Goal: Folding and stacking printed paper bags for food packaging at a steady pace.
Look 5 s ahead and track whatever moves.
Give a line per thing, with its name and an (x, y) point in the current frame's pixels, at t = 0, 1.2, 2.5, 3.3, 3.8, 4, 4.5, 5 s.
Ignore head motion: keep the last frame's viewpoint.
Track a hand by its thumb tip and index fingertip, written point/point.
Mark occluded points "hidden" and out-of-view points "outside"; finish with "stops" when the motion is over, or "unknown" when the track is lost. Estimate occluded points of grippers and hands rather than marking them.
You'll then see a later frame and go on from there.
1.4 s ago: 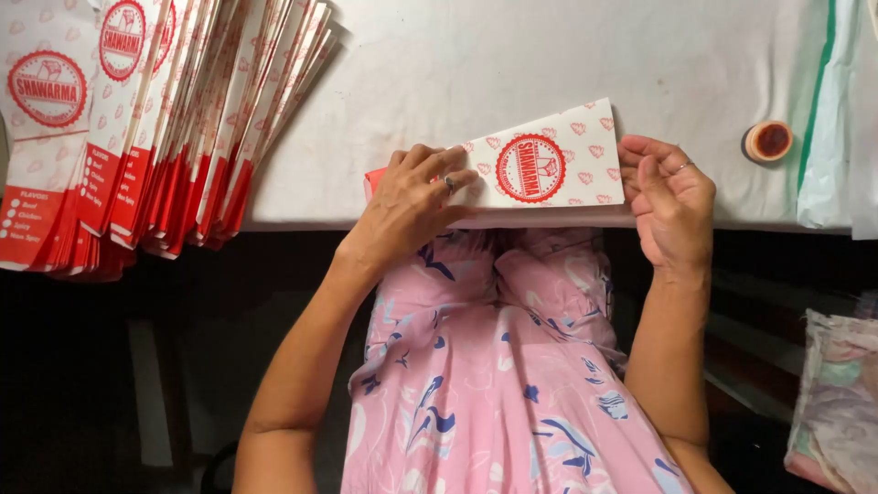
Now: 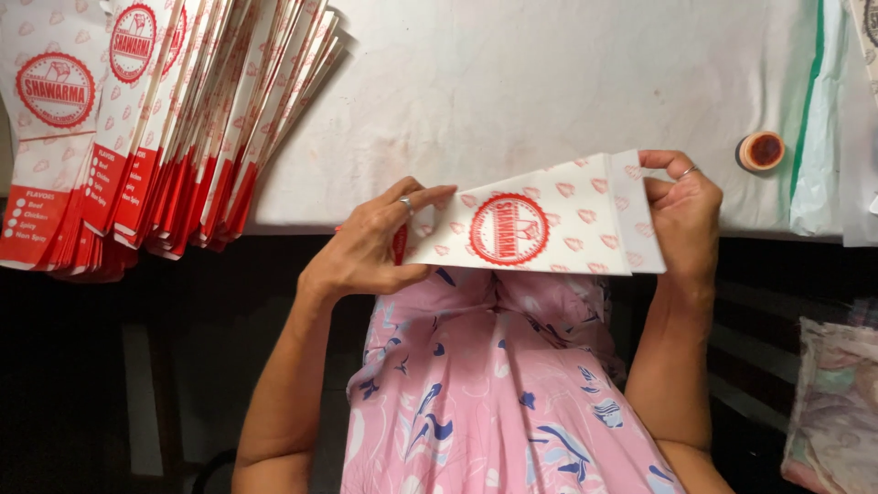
small round orange-rimmed cap: (761, 151) (761, 151) (765, 155) (539, 133) (503, 135) (475, 111) (466, 124) (575, 71)
red and white shawarma paper bag: (505, 229) (440, 237) (363, 119) stops
red and white shawarma paper bag: (634, 213) (554, 132) stops
red and white shawarma paper bag: hidden (568, 181) (579, 143) (579, 143) (579, 143) (579, 143) (579, 143) (574, 192)
left hand: (427, 265)/(455, 189) (391, 292)/(386, 221) (508, 198)/(488, 163) (563, 226)/(543, 176) (560, 223)/(542, 177) (557, 223)/(541, 175) (559, 223)/(541, 183) (567, 245)/(542, 218)
right hand: (621, 179)/(637, 162) (601, 174)/(604, 164) (754, 151)/(777, 136) (531, 139)/(527, 119) (504, 155)/(490, 133) (472, 126)/(463, 103) (461, 139)/(454, 113) (569, 78)/(570, 51)

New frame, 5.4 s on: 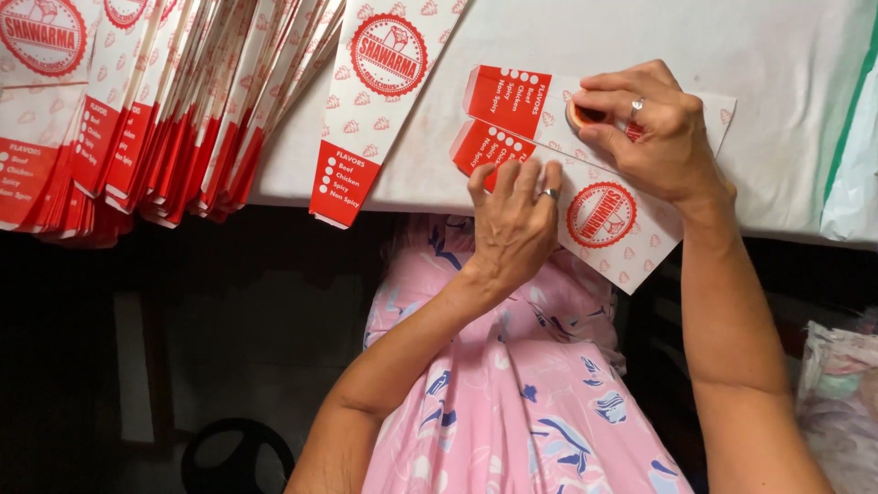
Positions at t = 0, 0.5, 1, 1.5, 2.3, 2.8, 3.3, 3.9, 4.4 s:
small round orange-rimmed cap: (587, 111) (553, 99) (522, 72) (480, 42) (529, 65) (604, 87) (578, 103) (484, 33) (766, 36)
left hand: (536, 186)/(551, 168) (556, 196)/(572, 151) (558, 190)/(575, 149) (553, 194)/(573, 153) (553, 190)/(574, 150) (554, 189)/(578, 150) (555, 188)/(578, 149) (556, 189)/(575, 148) (542, 188)/(590, 140)
right hand: (580, 122)/(578, 100) (542, 113)/(543, 93) (515, 82)/(514, 63) (474, 57)/(470, 30) (524, 71)/(525, 55) (595, 89)/(593, 76) (569, 119)/(571, 98) (471, 47)/(465, 24) (714, 78)/(735, 51)

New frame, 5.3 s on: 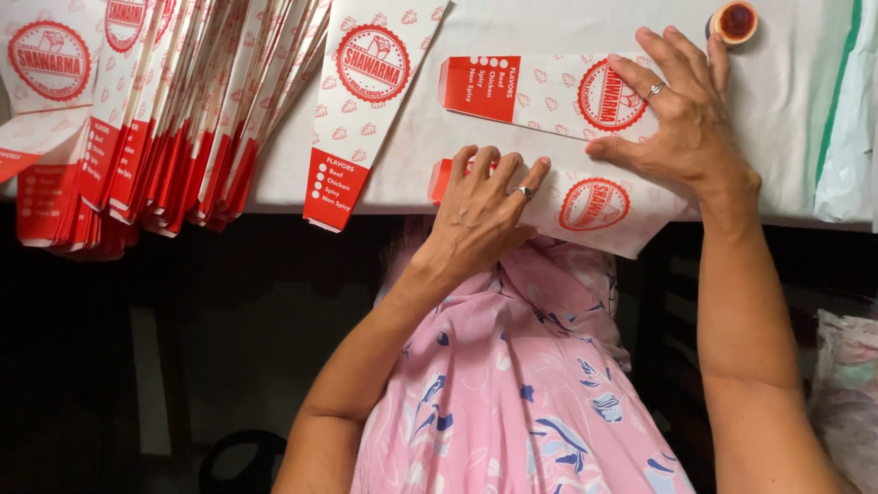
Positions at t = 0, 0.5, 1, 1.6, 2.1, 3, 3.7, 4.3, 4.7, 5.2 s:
red and white shawarma paper bag: (364, 95) (364, 95) (364, 95) (364, 95) (364, 95) (364, 95) (364, 95) (364, 95) (364, 95) (349, 84)
red and white shawarma paper bag: (569, 202) (594, 112) (579, 111) (582, 100) stops
left hand: (534, 222)/(545, 158) (552, 150)/(555, 52) (507, 138)/(558, 30) (515, 138)/(538, 67) (521, 141)/(543, 57) (508, 133)/(513, 132) (508, 127)/(510, 128) (557, 132)/(549, 66) (483, 137)/(451, 71) (362, 141)/(292, 82)
right hand: (586, 153)/(612, 61) (841, 45)/(696, 33) (614, 198)/(614, 71) (612, 154)/(617, 86) (623, 157)/(630, 55) (591, 137)/(586, 138) (536, 127)/(530, 77) (638, 117)/(665, 49) (636, 114)/(672, 48) (677, 109)/(691, 53)

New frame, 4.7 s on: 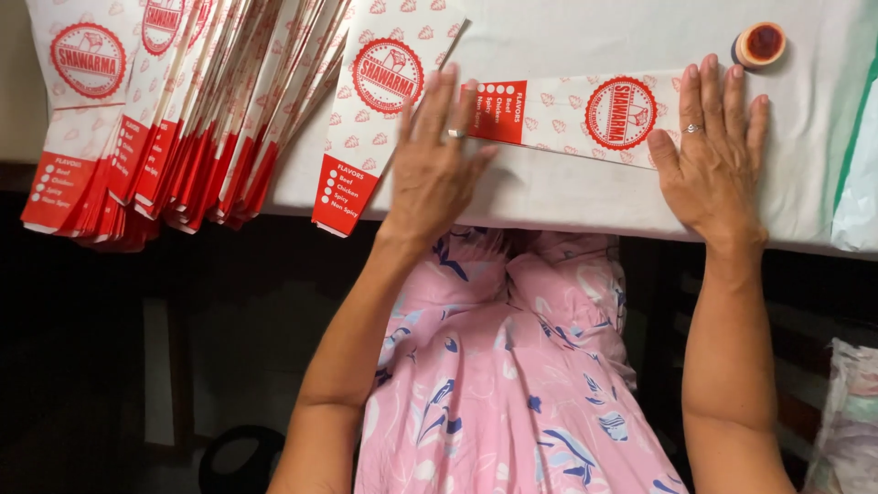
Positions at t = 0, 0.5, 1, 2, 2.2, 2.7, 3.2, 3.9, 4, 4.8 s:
red and white shawarma paper bag: (377, 103) (371, 90) (511, 174) (438, 184) (373, 163) (512, 171) (592, 166) (442, 105) (363, 92) (617, 132)
red and white shawarma paper bag: hidden hidden hidden (591, 140) (676, 84) (784, 47) (784, 47) (784, 47) (784, 47) hidden
red and white shawarma paper bag: hidden hidden hidden hidden hidden hidden hidden (656, 116) (639, 121) (792, 55)
left hand: (498, 147)/(470, 81) (380, 146)/(315, 87) (457, 224)/(453, 159) (389, 237)/(370, 171) (338, 223)/(302, 162) (449, 222)/(442, 149) (506, 211)/(521, 123) (372, 169)/(351, 72) (305, 159)/(251, 60) (535, 165)/(564, 86)
right hand: (653, 131)/(692, 67) (695, 128)/(712, 73) (634, 122)/(643, 82) (698, 124)/(715, 103) (789, 120)/(823, 101) (774, 125)/(776, 117) (679, 154)/(694, 143) (764, 137)/(774, 128) (753, 142)/(765, 132) (801, 124)/(780, 126)

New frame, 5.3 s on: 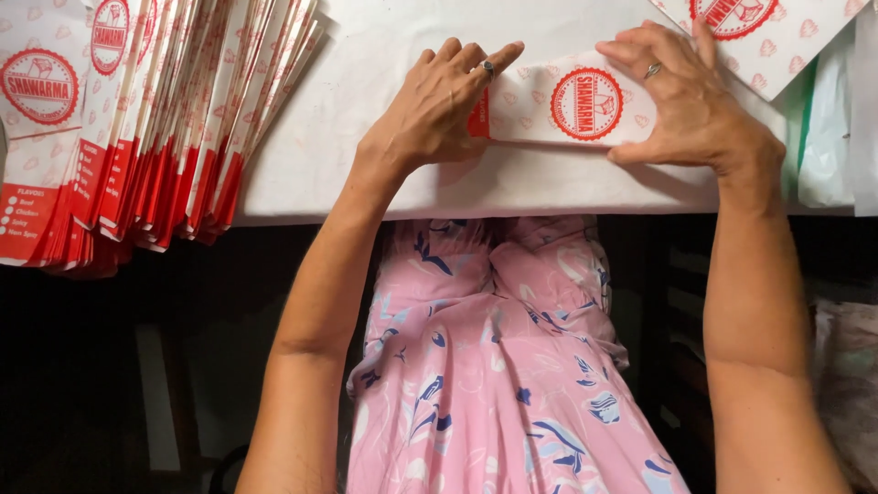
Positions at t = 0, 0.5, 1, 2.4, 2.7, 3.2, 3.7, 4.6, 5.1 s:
red and white shawarma paper bag: (737, 14) (737, 14) (737, 14) (607, 169) (594, 173) (560, 163) (558, 192) (537, 186) (555, 154)
left hand: (484, 140)/(518, 43) (522, 127)/(526, 67) (519, 137)/(531, 81) (531, 278)/(542, 145) (573, 288)/(568, 169) (531, 261)/(509, 141) (493, 260)/(503, 161) (463, 253)/(460, 158) (439, 178)/(434, 178)
right hand: (617, 159)/(599, 50) (557, 123)/(559, 58) (643, 109)/(665, 68) (677, 122)/(663, 119) (677, 137)/(658, 132) (801, 104)/(685, 72) (642, 150)/(665, 125) (639, 142)/(643, 115) (666, 130)/(698, 130)

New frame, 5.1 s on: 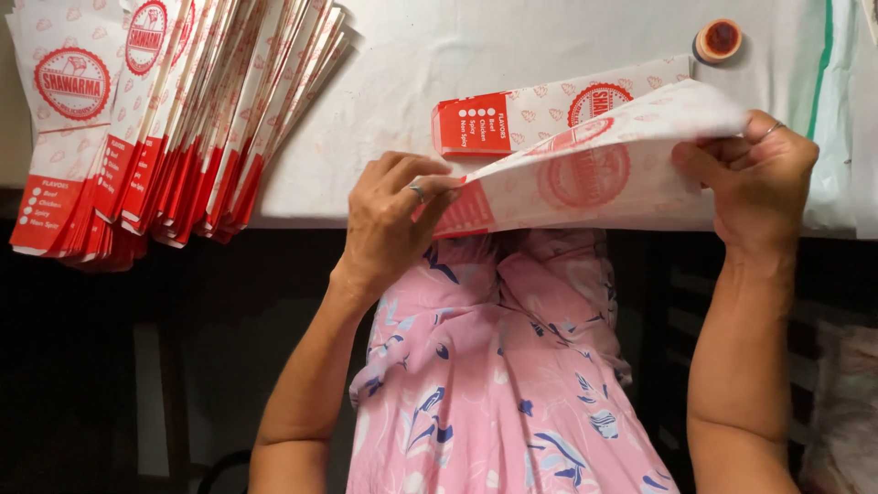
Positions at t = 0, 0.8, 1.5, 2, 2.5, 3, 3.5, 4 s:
red and white shawarma paper bag: hidden (588, 112) (614, 148) hidden hidden hidden hidden hidden
red and white shawarma paper bag: (569, 167) (230, 66) (627, 79) (588, 131) (591, 118) (584, 120) stops
left hand: (458, 185)/(453, 185) (148, 125)/(137, 116) (514, 54)/(519, 50) (534, 193)/(527, 120) (510, 163)/(540, 84) (556, 172)/(560, 105) (485, 183)/(463, 114) (193, 135)/(131, 133)
right hand: (676, 149)/(706, 150) (681, 118)/(692, 115) (716, 126)/(709, 143) (690, 103)/(721, 65) (627, 162)/(610, 52) (548, 156)/(552, 87) (632, 135)/(672, 63) (673, 133)/(684, 81)

